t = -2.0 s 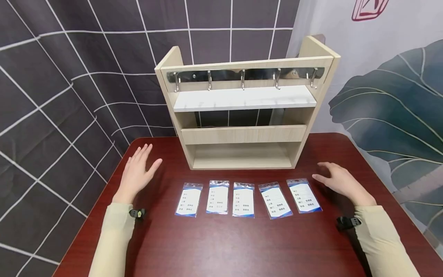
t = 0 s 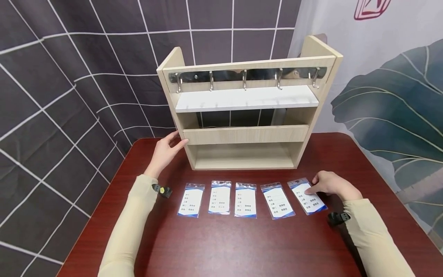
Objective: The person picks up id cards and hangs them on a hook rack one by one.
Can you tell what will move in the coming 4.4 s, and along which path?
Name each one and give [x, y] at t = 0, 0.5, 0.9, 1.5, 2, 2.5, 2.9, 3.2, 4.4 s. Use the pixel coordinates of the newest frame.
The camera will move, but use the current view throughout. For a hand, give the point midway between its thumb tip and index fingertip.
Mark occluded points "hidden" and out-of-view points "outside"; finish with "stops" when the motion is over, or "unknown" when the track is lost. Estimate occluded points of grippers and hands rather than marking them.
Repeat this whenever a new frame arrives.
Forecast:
blue and white ID card: [307, 197] [307, 196] [307, 196] [307, 194] [302, 192] [287, 173] [277, 158] [264, 146] [212, 115]
right hand: [315, 193] [314, 193] [314, 193] [309, 185] [306, 178] [299, 164] [291, 147] [279, 130] [224, 97]

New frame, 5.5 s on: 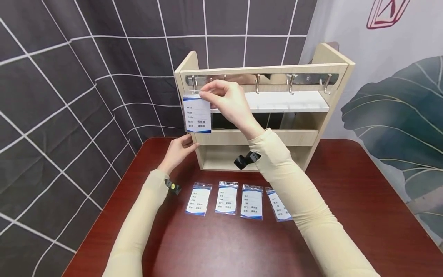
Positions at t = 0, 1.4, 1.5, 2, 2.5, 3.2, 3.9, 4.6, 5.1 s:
right hand: [202, 92] [199, 90] [200, 91] [202, 91] [202, 90] [213, 90] [255, 114] [282, 152] [292, 176]

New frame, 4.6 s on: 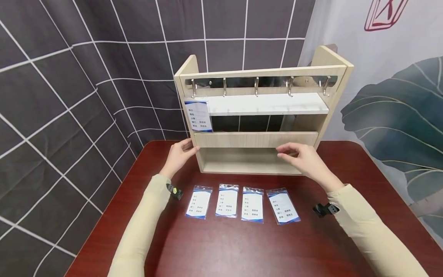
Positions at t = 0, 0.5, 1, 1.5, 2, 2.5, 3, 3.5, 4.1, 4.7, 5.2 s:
right hand: [281, 154] [292, 178] [290, 196] [289, 197] [288, 197] [289, 199] [290, 197] [289, 198] [288, 198] [287, 195] [287, 193]

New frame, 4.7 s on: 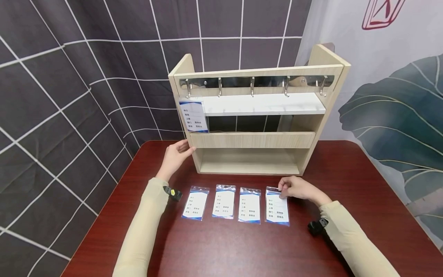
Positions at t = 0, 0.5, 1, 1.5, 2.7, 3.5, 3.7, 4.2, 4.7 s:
blue and white ID card: [278, 206] [277, 205] [278, 198] [274, 189] [253, 135] [228, 122] [223, 119] stops
right hand: [284, 196] [284, 193] [286, 185] [281, 172] [261, 117] [232, 100] [227, 98] [224, 96] [224, 95]

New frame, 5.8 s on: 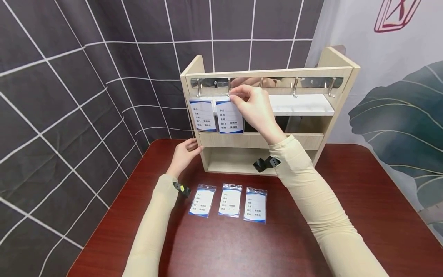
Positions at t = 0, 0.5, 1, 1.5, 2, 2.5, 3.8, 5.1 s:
right hand: [234, 94] [234, 94] [234, 93] [233, 93] [234, 93] [234, 94] [243, 98] [270, 127]

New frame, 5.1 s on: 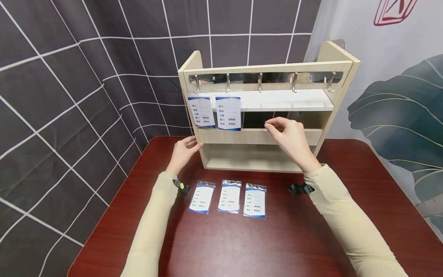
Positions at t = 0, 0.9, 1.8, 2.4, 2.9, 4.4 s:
right hand: [269, 123] [272, 154] [269, 183] [267, 189] stops

